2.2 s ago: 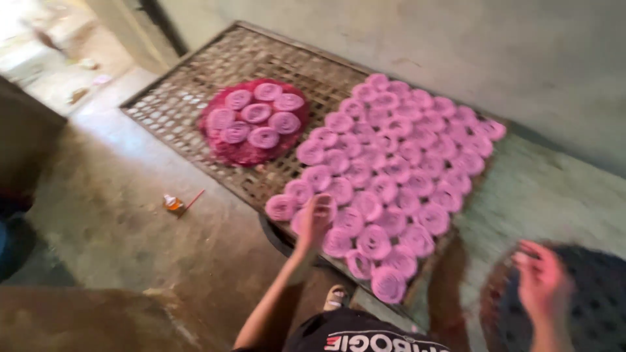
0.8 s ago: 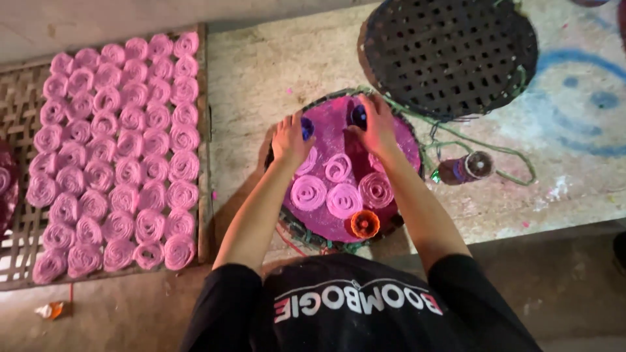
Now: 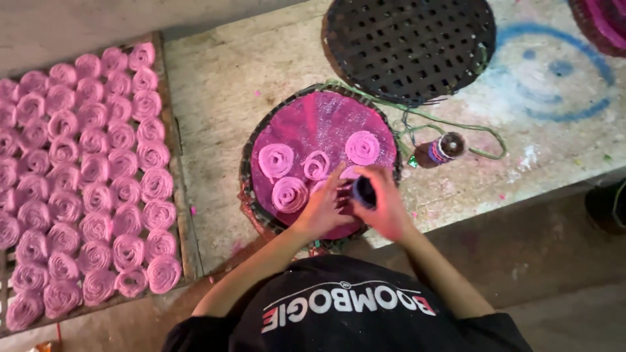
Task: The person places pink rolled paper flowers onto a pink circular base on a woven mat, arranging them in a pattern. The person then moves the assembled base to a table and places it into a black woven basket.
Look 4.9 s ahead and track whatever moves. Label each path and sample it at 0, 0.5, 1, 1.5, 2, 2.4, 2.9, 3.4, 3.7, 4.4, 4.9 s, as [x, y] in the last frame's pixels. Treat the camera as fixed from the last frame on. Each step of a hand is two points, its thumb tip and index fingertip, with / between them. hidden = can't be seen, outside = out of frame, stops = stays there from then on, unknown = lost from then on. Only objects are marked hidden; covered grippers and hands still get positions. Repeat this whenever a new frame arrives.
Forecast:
bright pink round cloth: [321, 161] [321, 161] [331, 170] [337, 181] [147, 300] outside outside outside outside stops
blue plastic ring mold: [363, 194] [464, 143] [462, 149] [462, 149] hidden hidden hidden hidden hidden hidden hidden
blue plastic ring mold: [365, 190] [466, 140] [465, 147] [465, 147] hidden hidden hidden hidden hidden hidden hidden
orange plastic ring mold: [346, 198] [458, 148] [456, 152] [456, 152] hidden hidden hidden hidden hidden hidden hidden
pink rolled flower: [363, 148] [363, 148] [363, 148] [363, 170] [139, 298] outside outside outside outside [25, 250] [39, 252]
pink rolled flower: [339, 201] [339, 201] [339, 201] [334, 215] [156, 347] outside outside outside outside outside outside
pink rolled flower: [352, 174] [352, 174] [352, 174] [362, 201] outside outside outside outside stops
small loose pink rolled flower: [316, 165] [316, 165] [316, 165] [322, 184] [117, 321] outside outside outside stops
pink rolled flower: [276, 160] [276, 160] [276, 160] [289, 173] [91, 319] outside outside outside stops
pink rolled flower: [290, 195] [290, 195] [290, 195] [306, 206] outside outside outside outside stops
left hand: [350, 206]/[341, 167] [278, 192]/[265, 175] [278, 185]/[265, 176] [284, 184]/[267, 170] [76, 338]/[55, 329] outside outside outside outside outside outside
right hand: [353, 203]/[359, 170] [450, 145]/[474, 121] [392, 152]/[399, 137] [389, 156]/[394, 154] [187, 250]/[189, 243] outside outside outside outside [24, 251]/[13, 243] outside

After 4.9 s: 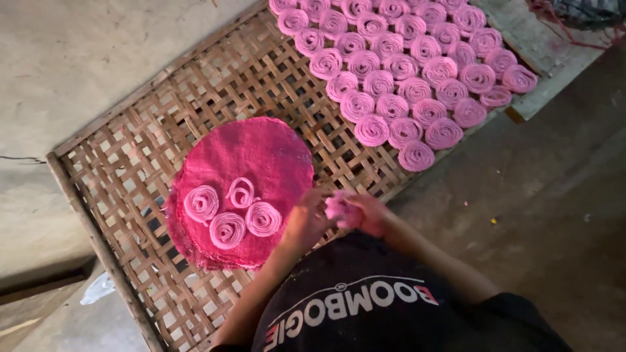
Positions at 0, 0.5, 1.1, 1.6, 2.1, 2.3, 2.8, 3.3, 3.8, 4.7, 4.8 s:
pink rolled flower: [339, 208] [388, 151] [382, 163] stops
pink rolled flower: [263, 219] [263, 219] [263, 219] [279, 210] [276, 214] [276, 212] [299, 227] [267, 34] [238, 28] stops
small loose pink rolled flower: [241, 193] [249, 189] [301, 189] [400, 167] [404, 168] [405, 168] [393, 189] stops
pink rolled flower: [201, 203] [201, 203] [201, 203] [201, 203] [201, 203] [201, 203] [201, 203] [190, 213] [183, 204] [249, 44] [247, 43]
pink rolled flower: [227, 230] [227, 230] [227, 230] [227, 230] [227, 230] [227, 230] [227, 230] [227, 230] [227, 230] [201, 236] [202, 238]
left hand: [331, 210]/[325, 196] [246, 192]/[236, 178] [306, 196]/[301, 189] [297, 212]/[291, 200] [282, 219]/[274, 203] [276, 213]/[265, 195] [299, 224]/[289, 219] [196, 206]/[174, 207] [183, 208]/[178, 211] [207, 244]/[191, 238] [210, 244]/[193, 238]
right hand: [350, 193]/[337, 206] [389, 150]/[391, 140] [344, 187]/[332, 188] [398, 168]/[393, 157] [411, 169]/[409, 153] [419, 161]/[419, 151] [310, 206]/[304, 219] [267, 36]/[267, 35] [243, 22]/outside [256, 42]/[250, 32] [256, 36]/[248, 28]

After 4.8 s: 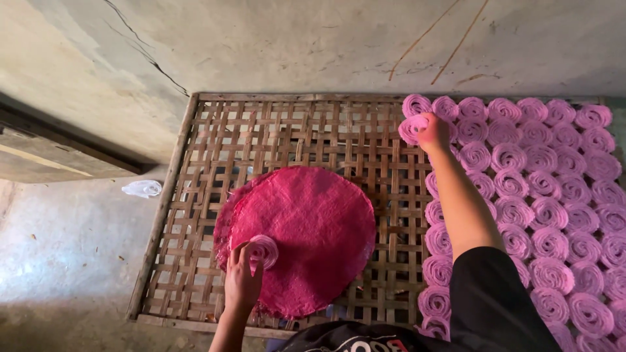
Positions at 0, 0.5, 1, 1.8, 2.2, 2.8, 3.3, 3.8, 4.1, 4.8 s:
pink rolled flower: [414, 129] [407, 141] stops
pink rolled flower: [261, 251] [279, 256] [276, 260] [406, 167] [411, 159] [356, 197] [339, 222] [342, 216] [359, 204] [408, 156]
left hand: [259, 257]/[251, 240] [307, 261]/[304, 260] [272, 266]/[261, 260] [289, 254]/[281, 237] [288, 257]/[283, 243] [328, 225]/[332, 212] [322, 224]/[330, 219] [330, 227]/[332, 220] [342, 225]/[339, 209] [321, 233]/[319, 222]
right hand: [421, 124]/[421, 114] [316, 241]/[309, 254] [314, 272]/[311, 264] [406, 166]/[408, 159] [417, 155]/[422, 150] [365, 198]/[362, 189] [342, 230]/[340, 218] [350, 225]/[350, 211] [369, 204]/[371, 193] [419, 154]/[424, 143]

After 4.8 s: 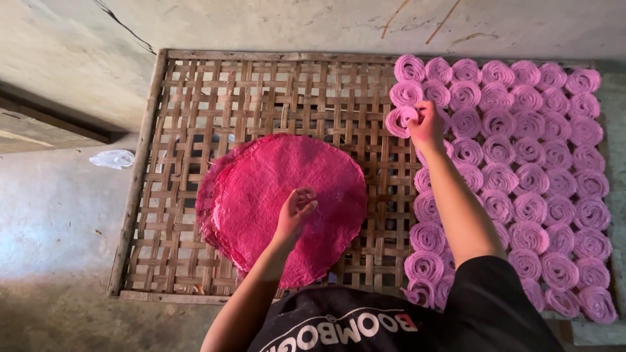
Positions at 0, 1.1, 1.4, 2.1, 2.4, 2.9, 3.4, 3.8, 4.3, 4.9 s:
bright pink round cloth: [289, 209] [289, 209] [289, 209] [289, 209] [289, 209] [289, 209] [289, 209] [296, 216] [557, 175] [583, 189]
pink rolled flower: [401, 121] [399, 124] [400, 125] [400, 125] [398, 122] [396, 120] [415, 118] stops
pink rolled flower: hidden hidden hidden hidden hidden hidden hidden hidden [299, 158] [364, 176]
left hand: [314, 204]/[312, 193] [302, 217]/[298, 202] [289, 227]/[284, 208] [267, 222]/[263, 207] [262, 221]/[262, 207] [229, 232]/[226, 219] [243, 222]/[242, 209] [253, 216]/[252, 204] [292, 166]/[280, 156] [359, 181]/[351, 159]
right hand: [412, 119]/[418, 107] [399, 128]/[403, 124] [340, 174]/[343, 169] [350, 187]/[357, 176] [407, 129]/[408, 129] [406, 116]/[409, 117] [367, 149]/[372, 148] [349, 181]/[359, 174] [567, 212]/[579, 216] [376, 162]/[364, 158]

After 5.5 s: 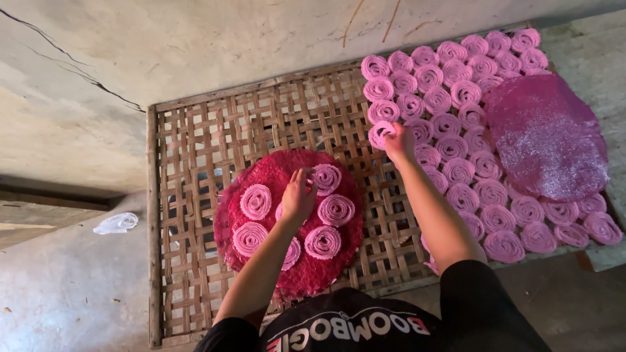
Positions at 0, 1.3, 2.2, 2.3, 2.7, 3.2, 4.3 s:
pink rolled flower: [382, 135] [398, 141] stops
pink rolled flower: [325, 179] [396, 166] [408, 169] stops
pink rolled flower: [335, 210] [339, 216] [384, 217] [401, 206] [405, 192] [410, 194] [417, 199]
pink rolled flower: [285, 211] [285, 211] [285, 211] [285, 211] [302, 212] [305, 213] [421, 230]
pink rolled flower: [323, 242] [323, 242] [323, 242] [323, 242] [323, 242] [323, 242] [337, 249]
left hand: [316, 183]/[312, 172] [334, 217]/[333, 199] [352, 221]/[347, 204] [318, 210]/[310, 187] [296, 210]/[292, 193] [303, 211]/[299, 198] [334, 250]/[332, 240]
right hand: [388, 136]/[385, 130] [398, 166]/[401, 161] [398, 213]/[388, 207] [408, 202]/[405, 196] [407, 193]/[406, 181] [418, 191]/[420, 181] [425, 232]/[440, 218]

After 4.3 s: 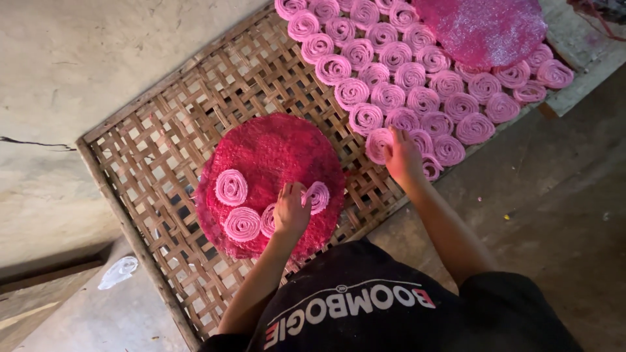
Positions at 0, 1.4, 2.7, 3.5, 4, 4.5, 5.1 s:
pink rolled flower: [314, 198] [394, 181] stops
pink rolled flower: [273, 220] [291, 215] [274, 53] [262, 28] stops
pink rolled flower: [242, 224] [242, 224] [270, 246] [243, 140] [271, 54] stops
pink rolled flower: [232, 187] [232, 187] [232, 187] [232, 187] [221, 192] [260, 144] [290, 76]
left hand: [309, 199]/[304, 191] [293, 218]/[287, 212] [270, 238]/[264, 237] [253, 148]/[242, 139] [214, 199]/[204, 200] [260, 156]/[247, 153] [230, 226]/[206, 222]
right hand: [385, 146]/[392, 126] [375, 188]/[382, 169] [275, 51]/[273, 47] [254, 123]/[251, 141] [273, 52]/[274, 40] [267, 125]/[263, 133] [289, 76]/[283, 59]

